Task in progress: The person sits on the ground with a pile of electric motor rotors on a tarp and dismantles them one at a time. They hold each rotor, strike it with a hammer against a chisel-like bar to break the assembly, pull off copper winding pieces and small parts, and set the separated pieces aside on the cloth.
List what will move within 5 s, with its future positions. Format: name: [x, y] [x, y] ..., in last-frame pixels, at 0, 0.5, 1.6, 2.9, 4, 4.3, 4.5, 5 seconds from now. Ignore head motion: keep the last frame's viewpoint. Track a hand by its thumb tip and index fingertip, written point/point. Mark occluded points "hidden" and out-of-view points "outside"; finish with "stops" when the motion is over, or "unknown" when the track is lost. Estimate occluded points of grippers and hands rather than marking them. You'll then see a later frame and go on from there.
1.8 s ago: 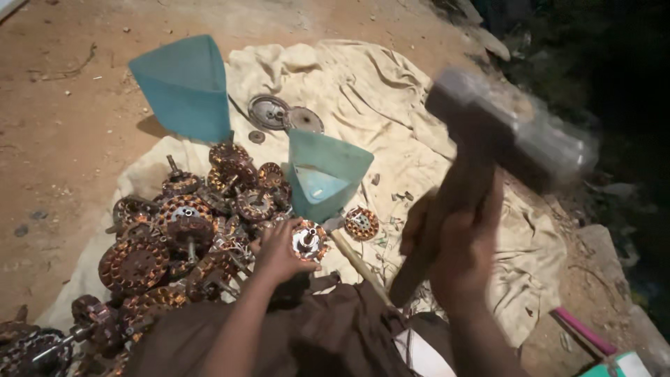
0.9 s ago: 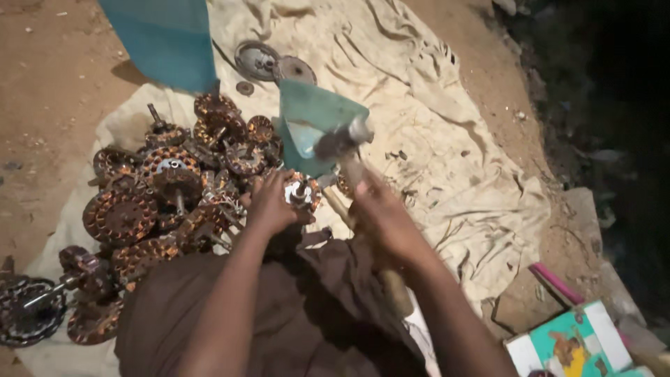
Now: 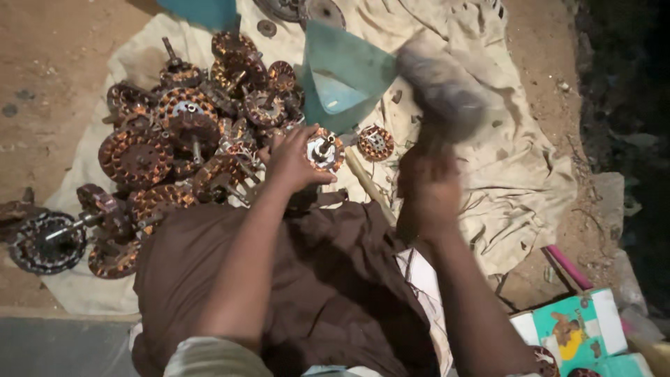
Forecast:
wooden-handled hammer: [434, 126] [533, 93] [496, 100] [406, 239] [405, 210] [380, 183] [376, 193] [369, 187]
copper-wound motor rotor: [323, 152] [322, 150] [322, 150] [334, 161] [347, 210] [351, 194] [342, 201] [334, 204]
small round bearing: hidden hidden hidden [330, 159] [341, 213] [345, 196] [336, 205] [345, 217]
left hand: [332, 184]/[315, 130] [332, 183]/[316, 127] [333, 181]/[314, 125] [341, 186]/[329, 128] [354, 230]/[336, 175] [357, 215]/[337, 158] [349, 220]/[330, 168] [339, 223]/[319, 172]
right hand: [400, 148]/[404, 145] [463, 145]/[472, 111] [470, 146]/[476, 121] [404, 226]/[398, 228] [396, 195]/[399, 193] [379, 197]/[383, 173] [386, 192]/[383, 180] [344, 229]/[353, 210]

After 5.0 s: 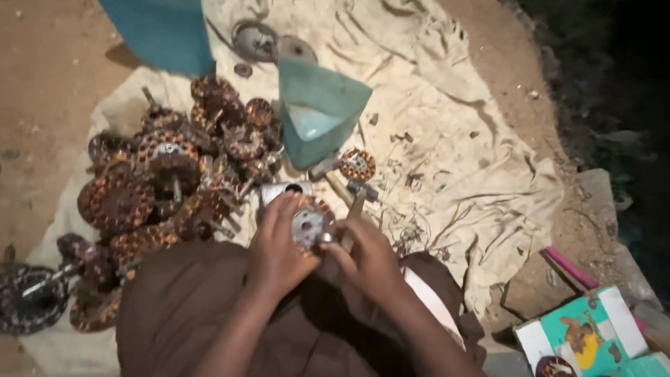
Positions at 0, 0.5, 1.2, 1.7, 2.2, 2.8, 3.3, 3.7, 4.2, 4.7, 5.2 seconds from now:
copper-wound motor rotor: [309, 225] [286, 246] [301, 298] [279, 280] [297, 265] [348, 250] [354, 166] stops
short metal pipe sleeve: [293, 192] [293, 192] [293, 192] [293, 192] [293, 192] [293, 192] [293, 192] [293, 192] [293, 192] [286, 218] [280, 239]
steel rotor shaft: hidden hidden [296, 198] [296, 198] [296, 198] [296, 198] [319, 219] [337, 235] [359, 272] [400, 202] [377, 211]
left hand: [321, 246]/[295, 196] [305, 270]/[268, 224] [308, 316]/[299, 269] [231, 262]/[290, 243] [253, 255]/[299, 226] [307, 230]/[301, 222] [302, 198]/[296, 187] [338, 217]/[330, 207] [339, 254]/[334, 247] [295, 246]/[286, 234] [283, 253]/[282, 248]
right hand: [326, 251]/[332, 231] [352, 241]/[346, 229] [298, 243]/[299, 228] [297, 252]/[297, 245] [359, 253]/[348, 249] [356, 239]/[347, 245] [361, 246]/[346, 249] [354, 268]/[347, 263] [379, 275]/[371, 290] [405, 211]/[389, 217] [360, 270]/[358, 261]

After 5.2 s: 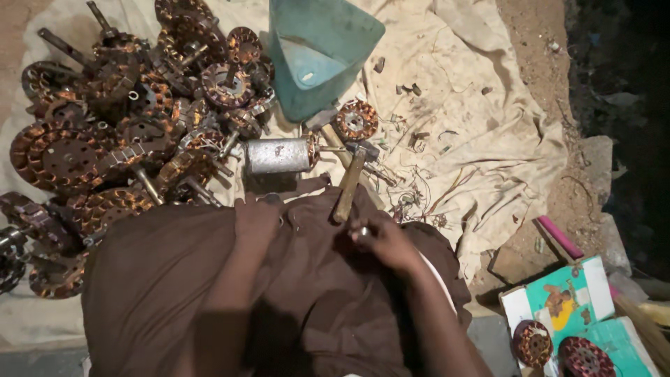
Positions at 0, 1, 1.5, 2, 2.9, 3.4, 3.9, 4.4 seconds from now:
wooden-handled hammer: [351, 178] [351, 178] [351, 178] [351, 178] [350, 178] [382, 180] [358, 168] [362, 155]
copper-wound motor rotor: [311, 150] [334, 161] [371, 161] [351, 163] [296, 143] [294, 142] [297, 142] [293, 131]
short metal pipe sleeve: [270, 201] [295, 160] [269, 139] [283, 163] hidden hidden hidden hidden
left hand: [272, 214]/[271, 207] [296, 163]/[297, 152] [279, 187]/[292, 161] [306, 173]/[292, 148] [313, 176]/[291, 109] [313, 179]/[289, 111] [308, 169]/[290, 110] [302, 163]/[292, 109]
right hand: [356, 237]/[354, 226] [346, 153]/[349, 153] [400, 151]/[386, 149] [408, 149]/[399, 159] [359, 136]/[373, 144] [376, 173]/[382, 187] [362, 175]/[356, 152] [357, 140]/[359, 130]

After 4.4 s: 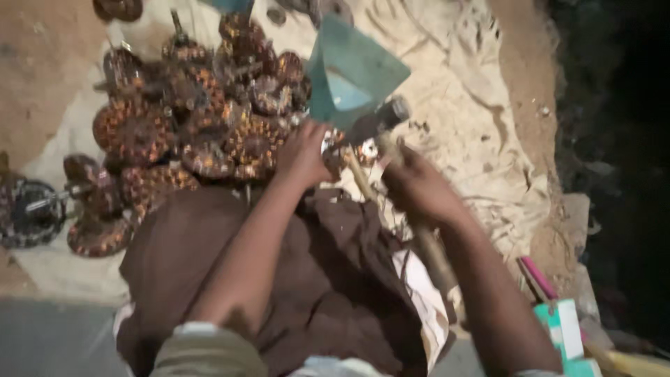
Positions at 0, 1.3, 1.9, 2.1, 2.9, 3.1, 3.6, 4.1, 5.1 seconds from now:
wooden-handled hammer: [398, 168] [548, 117] [467, 117] [555, 162] [389, 173] [469, 132] [404, 172] [375, 166] [518, 128]
left hand: [327, 173]/[327, 126] [340, 175]/[332, 119] [340, 177]/[327, 122] [340, 176]/[326, 122] [340, 172]/[327, 116] [339, 173]/[324, 120] [335, 161]/[321, 116] [339, 172]/[324, 119] [337, 176]/[324, 124]
right hand: [388, 157]/[388, 150] [556, 129]/[535, 126] [461, 155]/[466, 143] [598, 102]/[601, 91] [380, 181]/[386, 147] [452, 150]/[473, 118] [392, 177]/[412, 139] [381, 174]/[395, 137] [483, 157]/[510, 125]

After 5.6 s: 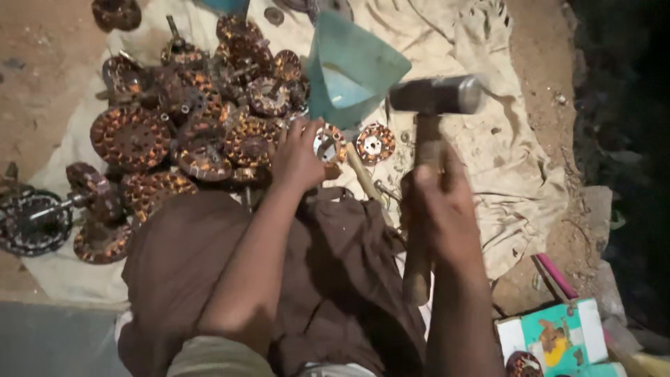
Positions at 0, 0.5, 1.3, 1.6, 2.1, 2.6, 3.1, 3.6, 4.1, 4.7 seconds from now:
wooden-handled hammer: [427, 157] [393, 177] [491, 118] [362, 182] [423, 152] [403, 177] [370, 202] [344, 216] [343, 219] [368, 214]
copper-wound motor rotor: [326, 145] [325, 144] [323, 145] [320, 144] [323, 145] [323, 148] [324, 148] [325, 158] [318, 145] [327, 236]
left hand: [338, 172]/[321, 121] [332, 172]/[319, 121] [334, 174]/[317, 121] [334, 170]/[316, 118] [333, 173]/[315, 121] [335, 175]/[320, 121] [335, 178]/[316, 122] [326, 190]/[324, 129] [335, 172]/[310, 122] [332, 268]/[313, 203]
right hand: [421, 176]/[437, 149] [388, 182]/[402, 155] [458, 159]/[491, 114] [359, 186]/[369, 163] [377, 183]/[404, 148] [377, 197]/[393, 169] [353, 205]/[359, 199] [328, 244]/[335, 221] [327, 238]/[343, 213] [360, 241]/[341, 218]

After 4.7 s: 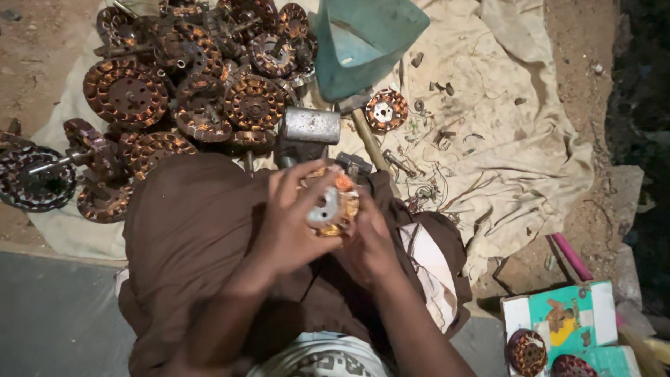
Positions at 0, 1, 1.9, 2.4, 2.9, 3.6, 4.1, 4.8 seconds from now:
copper-wound motor rotor: [329, 202] [316, 136] [324, 178] [304, 184] [317, 208] [315, 216] [316, 215] [304, 213]
left hand: [332, 236]/[315, 166] [272, 130]/[319, 105] [313, 182]/[315, 143] [247, 172]/[295, 136] [259, 178]/[323, 160] [299, 207]/[318, 170] [316, 213]/[316, 172] [274, 204]/[304, 166]
right hand: [364, 209]/[346, 185] [315, 152]/[324, 139] [330, 197]/[334, 183] [411, 158]/[412, 144] [332, 196]/[341, 170] [390, 169]/[391, 162] [339, 204]/[338, 198] [352, 201]/[362, 175]

